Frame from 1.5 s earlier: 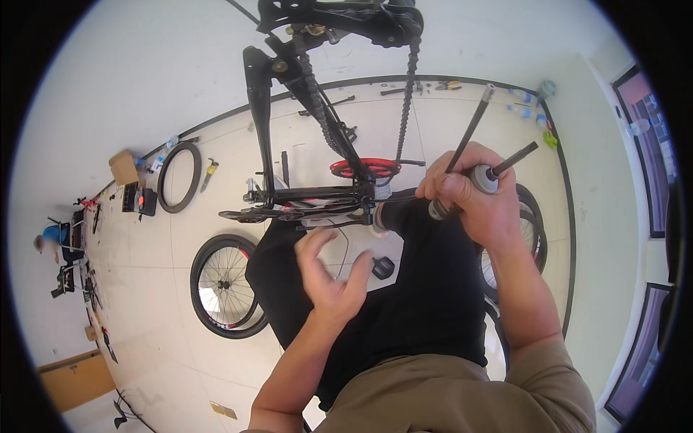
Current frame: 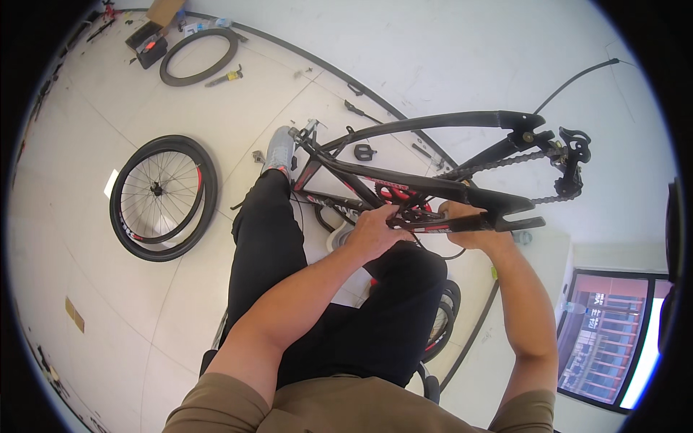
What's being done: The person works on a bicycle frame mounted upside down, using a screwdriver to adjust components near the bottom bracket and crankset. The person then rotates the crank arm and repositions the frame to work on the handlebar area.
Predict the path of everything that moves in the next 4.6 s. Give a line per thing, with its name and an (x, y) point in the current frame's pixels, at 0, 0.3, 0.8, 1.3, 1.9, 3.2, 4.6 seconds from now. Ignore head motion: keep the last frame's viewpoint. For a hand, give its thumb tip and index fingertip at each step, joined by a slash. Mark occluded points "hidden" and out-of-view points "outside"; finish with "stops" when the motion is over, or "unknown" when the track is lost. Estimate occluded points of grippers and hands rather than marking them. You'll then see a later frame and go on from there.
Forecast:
black and red bicycle frame: (395, 181) (399, 182) (397, 182) (395, 184) (393, 184) (365, 180) (379, 179)
gray-handled screwdriver: hidden hidden hidden (448, 208) (447, 246) (398, 191) hidden
black cable housing with metal tip: (446, 258) (446, 259) (440, 247) (434, 247) (431, 247) hidden (383, 202)
left hand: (412, 236)/(401, 213) (413, 237)/(401, 211) (408, 241)/(400, 213) (410, 241)/(401, 209) (404, 239)/(397, 207) (391, 229)/(386, 203) (383, 213)/(383, 165)
right hand: (454, 220)/(449, 218) (442, 218)/(444, 214) (413, 210)/(417, 202) (435, 213)/(432, 205) (430, 224)/(432, 222) (398, 205)/(397, 191) (392, 222)/(390, 211)

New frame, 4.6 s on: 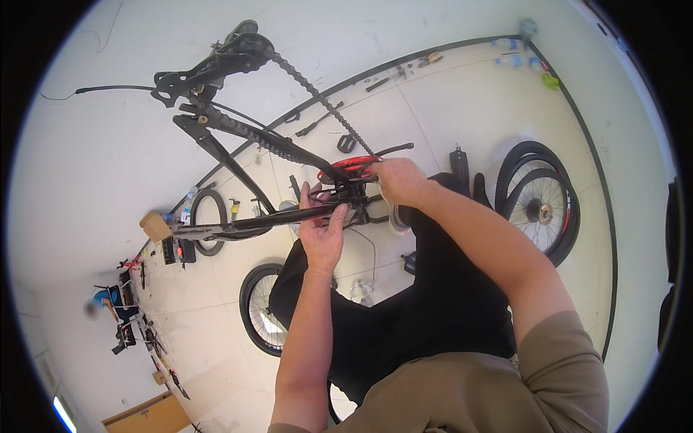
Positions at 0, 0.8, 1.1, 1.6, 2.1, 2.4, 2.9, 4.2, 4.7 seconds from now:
gray-handled screwdriver: hidden (416, 186) (426, 185) (450, 171) (448, 170) (452, 185) (455, 203) (415, 146) (448, 136)
black cable housing with metal tip: (363, 180) (388, 182) (401, 179) (412, 168) (411, 167) (416, 176) (416, 189) (392, 156) (396, 155)
left hand: (344, 207)/(306, 183) (336, 207)/(320, 189) (332, 204)/(330, 191) (351, 210)/(334, 192) (359, 210)/(326, 196) (369, 208)/(364, 204) (368, 209)/(369, 207) (347, 189)/(343, 194) (344, 187)/(341, 194)
right hand: (387, 183)/(378, 177) (430, 179)/(424, 176) (451, 183)/(444, 179) (470, 168)/(462, 164) (467, 167)/(459, 164) (472, 184)/(464, 178) (475, 200)/(467, 194) (430, 149)/(422, 147) (430, 148)/(425, 147)

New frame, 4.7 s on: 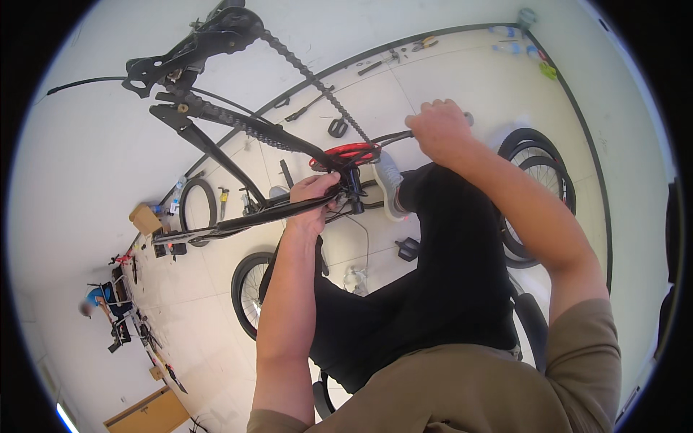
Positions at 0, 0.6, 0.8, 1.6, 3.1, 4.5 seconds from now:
gray-handled screwdriver: (446, 121) (418, 149) (410, 167) (448, 155) (391, 174) (386, 178)
black cable housing with metal tip: (392, 140) (391, 152) (385, 164) (394, 142) (395, 156) (406, 162)
left hand: (338, 172)/(335, 179) (338, 171)/(336, 180) (338, 171)/(335, 180) (330, 179)/(335, 168) (328, 185)/(330, 176) (322, 186)/(326, 176)
right hand: (428, 133)/(422, 132) (434, 145)/(429, 145) (429, 160)/(424, 162) (429, 138)/(417, 139) (375, 164)/(377, 161) (371, 171)/(366, 166)

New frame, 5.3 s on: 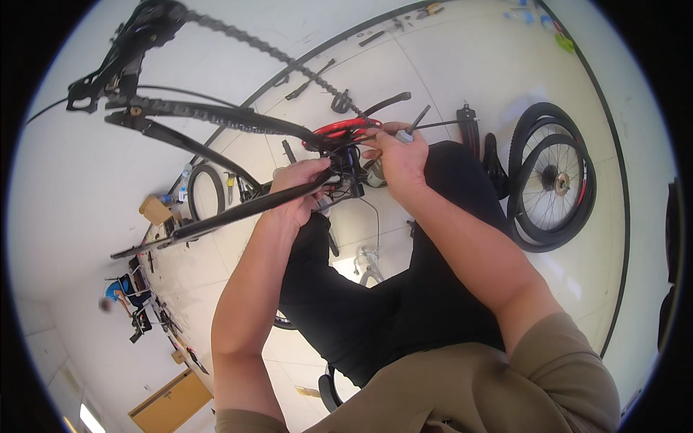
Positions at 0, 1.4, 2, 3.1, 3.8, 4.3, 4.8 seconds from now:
black and red bicycle frame: (322, 155) (312, 159) (315, 155) (310, 163) stops
gray-handled screwdriver: (401, 139) (365, 162) (371, 159) (364, 159) stops
black cable housing with metal tip: (392, 132) (361, 142) (324, 158) (297, 163) (309, 159) (293, 171) (287, 197)
left hand: (325, 159)/(324, 166) (304, 159)/(315, 172) (281, 167)/(298, 176) (250, 175)/(267, 164) (259, 155)/(292, 154) (235, 181)/(266, 162) (241, 185)/(251, 173)
right hand: (378, 133)/(384, 127) (343, 154)/(344, 149) (349, 143)/(355, 143) (344, 161)/(338, 154) stops

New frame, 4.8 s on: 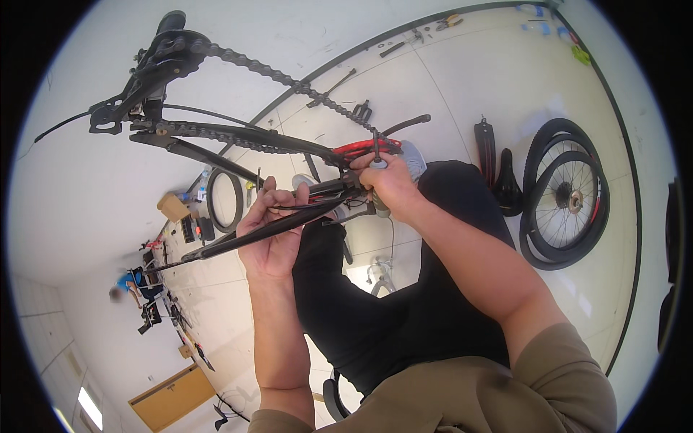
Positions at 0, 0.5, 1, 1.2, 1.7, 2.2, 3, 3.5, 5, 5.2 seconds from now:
black and red bicycle frame: (327, 178) (314, 183) (327, 173) (320, 169) (294, 163) (288, 152) (313, 160) (315, 169) (280, 212) (281, 211)
gray-handled screwdriver: (379, 171) (382, 171) (385, 168) (394, 169) (347, 152) (341, 139) (443, 172) (443, 185) (441, 203) (446, 199)
black cable housing with metal tip: (303, 206) (287, 170) (279, 163) (270, 152) hidden hidden (422, 153) (414, 168) (410, 198) (417, 192)
left hand: (259, 192)/(269, 181) (270, 204)/(299, 175) (322, 188)/(311, 177) (328, 181)/(319, 182) (353, 169)/(349, 163) (353, 157)/(349, 149) (332, 163)/(334, 158) (325, 172)/(327, 166) (165, 165)/(176, 155) (174, 163)/(190, 169)
right hand: (361, 176)/(356, 167) (365, 175)/(361, 171) (371, 175)/(365, 166) (373, 167)/(366, 159) (324, 163)/(326, 153) (327, 148)/(334, 138) (399, 165)/(396, 162) (394, 183)/(406, 184) (394, 210)/(400, 204) (402, 201)/(406, 197)

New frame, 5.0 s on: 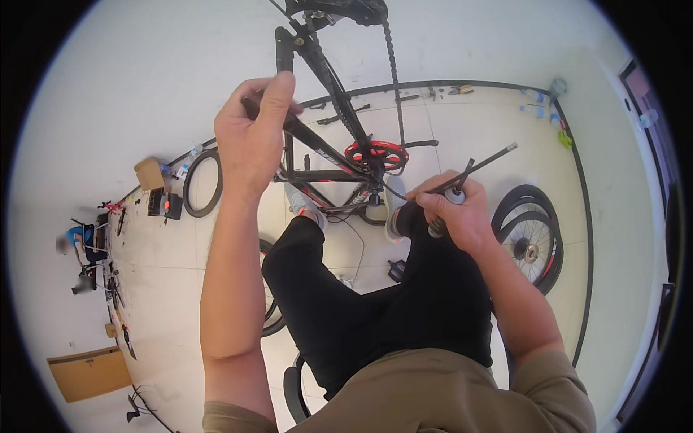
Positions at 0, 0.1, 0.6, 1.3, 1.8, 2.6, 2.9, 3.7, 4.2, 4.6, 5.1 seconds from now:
black and red bicycle frame: (344, 165) (343, 165) (344, 176) (363, 179) (387, 175) (382, 174) (382, 174) (385, 176) (385, 176) (385, 177) (360, 170)
gray-handled screwdriver: (453, 199) (457, 197) (451, 182) (422, 266) (411, 280) (419, 271) (420, 268) (421, 270) stops
black cable housing with metal tip: (431, 192) (438, 188) (326, 158) (314, 158) (341, 155) (319, 157) (319, 155) (319, 147) (321, 150) (324, 149) (332, 156)
left hand: (278, 80)/(272, 84) (281, 85)/(277, 101) (278, 108)/(270, 121) (272, 111)/(264, 118) (270, 91)/(272, 102) (252, 105)/(252, 125) (249, 102)/(250, 124) (266, 93)/(254, 120) (257, 91)/(254, 124) (243, 93)/(256, 103) (292, 114)/(280, 139)
right hand: (419, 197)/(421, 196) (425, 192)/(427, 192) (419, 173)/(419, 168) (424, 249)/(419, 239) (405, 273)/(397, 261) (416, 245)/(402, 251) (418, 243)/(404, 250) (421, 246)/(404, 246) (421, 246)/(404, 245) (421, 248)/(404, 247) (425, 249)/(410, 246)

